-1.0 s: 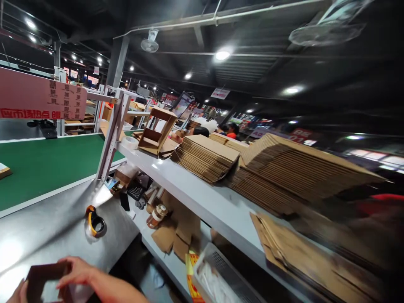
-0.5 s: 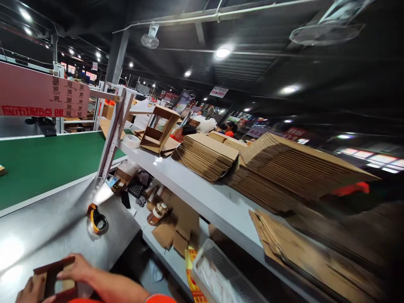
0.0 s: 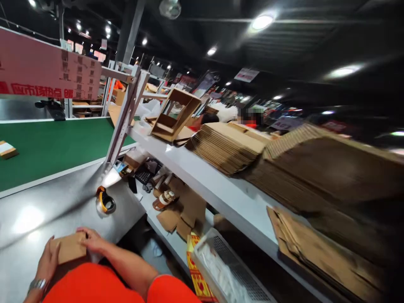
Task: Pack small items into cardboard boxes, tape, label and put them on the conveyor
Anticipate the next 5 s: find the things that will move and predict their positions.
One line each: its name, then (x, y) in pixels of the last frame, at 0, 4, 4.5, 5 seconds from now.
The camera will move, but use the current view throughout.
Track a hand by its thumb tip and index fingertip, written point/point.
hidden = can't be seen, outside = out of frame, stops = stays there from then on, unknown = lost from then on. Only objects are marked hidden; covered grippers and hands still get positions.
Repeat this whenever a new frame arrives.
small brown cardboard box: (69, 249) (72, 252) (75, 237) (79, 248)
left hand: (60, 240)/(60, 238) (49, 252)/(57, 255) (63, 260)/(58, 245) outside
right hand: (81, 243)/(80, 234) (77, 229)/(83, 246) (87, 238)/(87, 236) (92, 229)/(90, 224)

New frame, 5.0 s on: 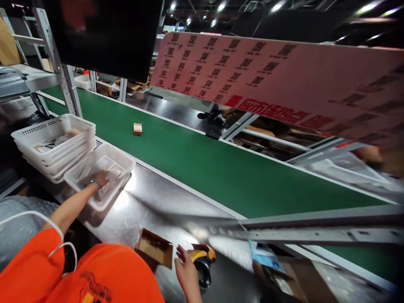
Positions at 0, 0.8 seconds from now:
small item in bubble wrap bag: (104, 181) (150, 224)
left hand: (110, 178)/(108, 176) (148, 222)/(140, 214)
right hand: (176, 257)/(176, 249) (162, 227)/(158, 226)

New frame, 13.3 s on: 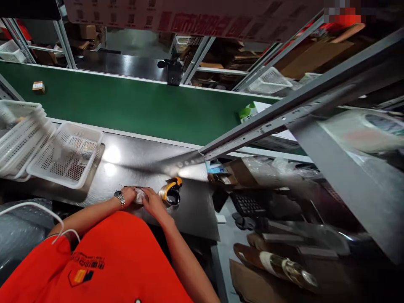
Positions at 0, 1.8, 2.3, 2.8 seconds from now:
clear bubble wrap bag: (65, 152) (88, 167) (133, 185) (123, 187)
left hand: (133, 195)/(135, 197) (101, 162)/(97, 164) (124, 171)/(118, 171) (127, 188)/(123, 186)

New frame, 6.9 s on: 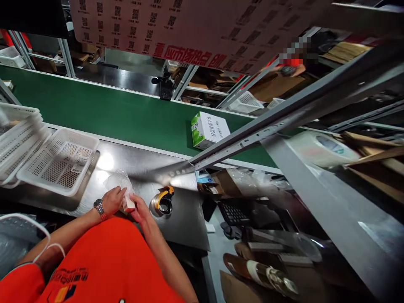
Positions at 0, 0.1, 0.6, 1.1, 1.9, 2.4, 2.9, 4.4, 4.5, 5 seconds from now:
clear bubble wrap bag: (124, 192) (124, 191) (124, 185) (134, 195) (130, 211) (133, 210) (130, 213) (125, 205) stops
left hand: (120, 196)/(126, 190) (121, 196)/(127, 190) (128, 199)/(133, 197) (140, 211)/(145, 208) unknown
right hand: (124, 197)/(124, 196) (123, 205)/(124, 197) (130, 199)/(127, 195) (137, 212)/(139, 199) (134, 214)/(128, 207) (128, 208)/(135, 205) (129, 207)/(134, 205) (129, 209)/(124, 206) (133, 212)/(129, 210) (121, 216)/(121, 203)

